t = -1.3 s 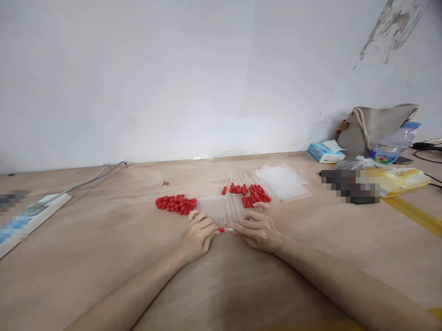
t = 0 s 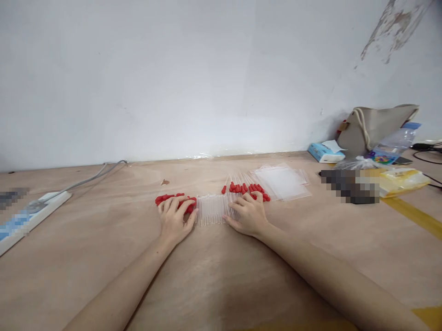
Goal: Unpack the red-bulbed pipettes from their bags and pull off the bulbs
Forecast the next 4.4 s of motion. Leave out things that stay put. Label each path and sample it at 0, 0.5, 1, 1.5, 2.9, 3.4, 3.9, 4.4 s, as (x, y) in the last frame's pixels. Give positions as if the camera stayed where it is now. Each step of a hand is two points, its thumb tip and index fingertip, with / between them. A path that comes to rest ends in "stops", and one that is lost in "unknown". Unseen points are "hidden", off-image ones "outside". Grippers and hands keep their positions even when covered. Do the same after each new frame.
red rubber bulb: hidden (236, 184) (234, 185) (236, 181) (259, 192) (253, 190) (251, 196) hidden
clear glass pipette tube: hidden (231, 178) (230, 178) (231, 174) (208, 203) (224, 204) (227, 212) hidden
left hand: (195, 209)/(194, 203) (232, 229)/(223, 206) (229, 221)/(222, 205) (225, 218)/(220, 205) (203, 214)/(210, 204) (222, 207)/(226, 207) (233, 217)/(234, 207) (234, 224)/(232, 203)
right hand: (225, 216)/(230, 208) (233, 182)/(236, 185) (234, 179)/(237, 182) (235, 178)/(238, 183) (267, 200)/(260, 192) (252, 193)/(252, 193) (249, 196)/(249, 195) (235, 187)/(240, 188)

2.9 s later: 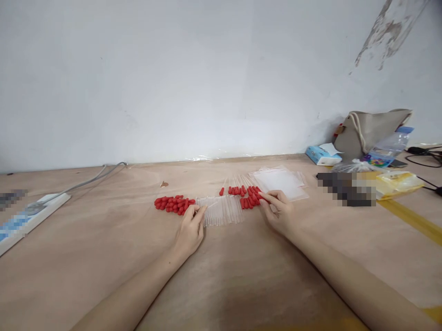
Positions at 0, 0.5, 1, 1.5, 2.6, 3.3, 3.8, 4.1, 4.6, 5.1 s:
clear glass pipette tube: (207, 205) (223, 206) (226, 214) hidden hidden hidden hidden hidden hidden hidden
red rubber bulb: hidden hidden hidden (235, 189) (235, 218) (237, 227) (254, 193) (259, 191) stops
clear glass pipette tube: hidden hidden hidden (232, 182) (226, 220) (228, 227) (207, 204) (219, 202) (227, 209) hidden
left hand: (202, 217)/(209, 207) (221, 210)/(225, 209) (232, 219)/(233, 210) (233, 226)/(230, 205) (221, 222)/(226, 216) (221, 226)/(225, 227) (205, 213)/(213, 200) (217, 205)/(223, 203) (228, 213)/(230, 208) (229, 231)/(229, 208)
right hand: (265, 202)/(258, 195) (251, 195)/(250, 195) (247, 199)/(248, 198) (234, 189)/(239, 191) (244, 218)/(238, 218) (242, 227)/(237, 227) (259, 202)/(252, 192) (262, 194)/(261, 191) (262, 194)/(261, 194) (260, 191)/(259, 194)

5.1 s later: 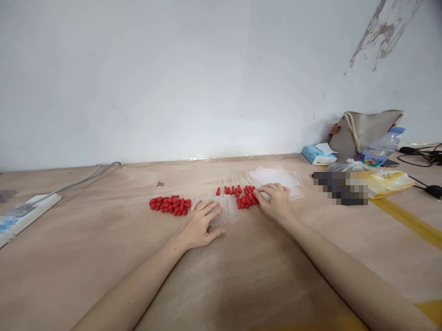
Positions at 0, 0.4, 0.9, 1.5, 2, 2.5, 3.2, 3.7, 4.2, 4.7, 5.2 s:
red rubber bulb: (218, 191) (219, 191) (223, 181) (233, 223) (236, 222) (238, 224) (260, 188) (260, 191) (263, 193) hidden hidden
clear glass pipette tube: hidden (221, 182) (215, 175) (225, 223) (228, 224) (228, 223) (213, 208) hidden hidden hidden hidden
left hand: (225, 231)/(226, 208) (229, 227)/(227, 210) (212, 208)/(209, 194) (222, 224)/(224, 223) (222, 224)/(223, 224) (218, 224)/(223, 223) (211, 208)/(216, 207) (228, 220)/(228, 209) (226, 223)/(225, 210) (220, 220)/(220, 209) (216, 216)/(213, 199)
right hand: (257, 191)/(255, 193) (222, 187)/(226, 190) (222, 183)/(226, 186) (238, 222)/(235, 220) (242, 221)/(238, 222) (243, 224)/(242, 225) (261, 192)/(262, 188) (260, 192)/(261, 192) (264, 190)/(263, 191) (243, 185)/(245, 187) (243, 179)/(245, 180)

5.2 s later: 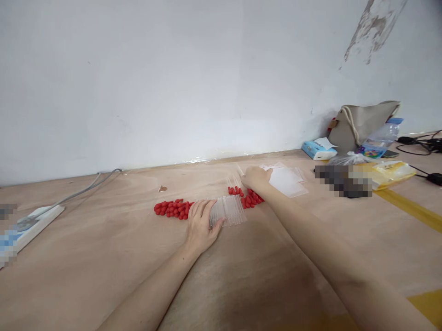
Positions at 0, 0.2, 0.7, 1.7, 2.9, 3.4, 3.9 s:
red rubber bulb: (245, 181) (244, 184) (233, 226) (252, 194) (247, 199) hidden hidden
clear glass pipette tube: (240, 170) (234, 182) (222, 228) (194, 206) (197, 218) hidden hidden
left hand: (221, 217)/(217, 201) (219, 215)/(214, 196) (215, 230)/(219, 227) (189, 216)/(194, 204) (204, 216)/(200, 211) (194, 215)/(194, 211) (209, 230)/(201, 210)
right hand: (246, 178)/(247, 179) (243, 184)/(243, 185) (238, 224)/(231, 222) (258, 202)/(252, 194) (243, 201)/(245, 201) (241, 187)/(245, 191) (242, 189)/(245, 192)

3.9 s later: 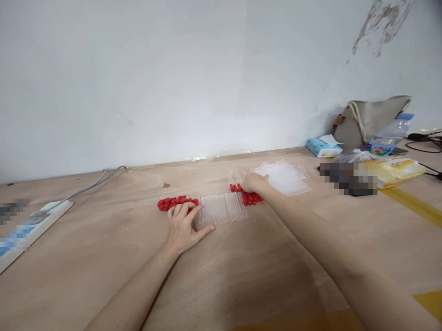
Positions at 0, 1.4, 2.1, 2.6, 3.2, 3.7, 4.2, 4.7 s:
red rubber bulb: (242, 185) (231, 230) (247, 192) (249, 189) (256, 186) hidden hidden hidden
clear glass pipette tube: (239, 177) (222, 230) (197, 200) (200, 209) (198, 211) hidden hidden hidden
red rubber bulb: hidden (243, 187) (243, 187) (243, 187) (243, 187) (244, 185) (239, 207) (234, 223)
clear glass pipette tube: hidden (238, 179) (238, 179) (238, 179) (238, 179) (238, 177) (228, 210) (224, 224)
left hand: (212, 226)/(204, 207) (215, 231)/(218, 229) (194, 209)/(197, 198) (201, 209)/(203, 204) (195, 209)/(198, 202) (200, 213)/(199, 204) (206, 218)/(205, 202) (216, 226)/(220, 224)
right hand: (245, 186)/(248, 189) (234, 230)/(235, 229) (253, 197)/(247, 190) (249, 192)/(250, 191) (252, 183)/(251, 187) (246, 188)/(245, 185) (240, 205)/(241, 206) (237, 221)/(236, 220)

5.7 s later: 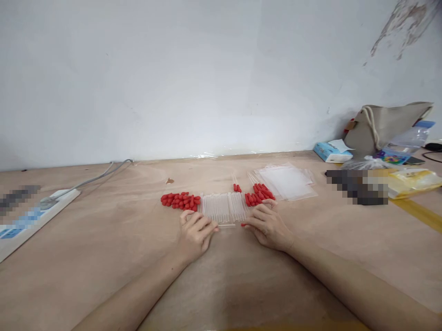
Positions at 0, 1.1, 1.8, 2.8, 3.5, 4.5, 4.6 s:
red rubber bulb: (244, 225) (257, 192) hidden hidden hidden hidden hidden
clear glass pipette tube: (225, 226) (230, 209) hidden hidden hidden hidden hidden
red rubber bulb: (239, 188) (239, 188) (240, 188) (237, 228) (237, 233) (263, 189) (263, 189)
clear glass pipette tube: (235, 180) (235, 180) (237, 179) (228, 228) (227, 233) (207, 208) (209, 210)
left hand: (213, 226)/(217, 226) (234, 215)/(234, 207) (210, 224)/(213, 221) (220, 231)/(225, 224) (219, 233)/(224, 232) (206, 209)/(211, 208) (209, 212)/(212, 210)
right hand: (250, 222)/(248, 224) (254, 192)/(256, 194) (239, 189)/(241, 189) (244, 229)/(242, 229) (242, 230)/(241, 231) (264, 190)/(263, 189) (264, 191)/(264, 190)

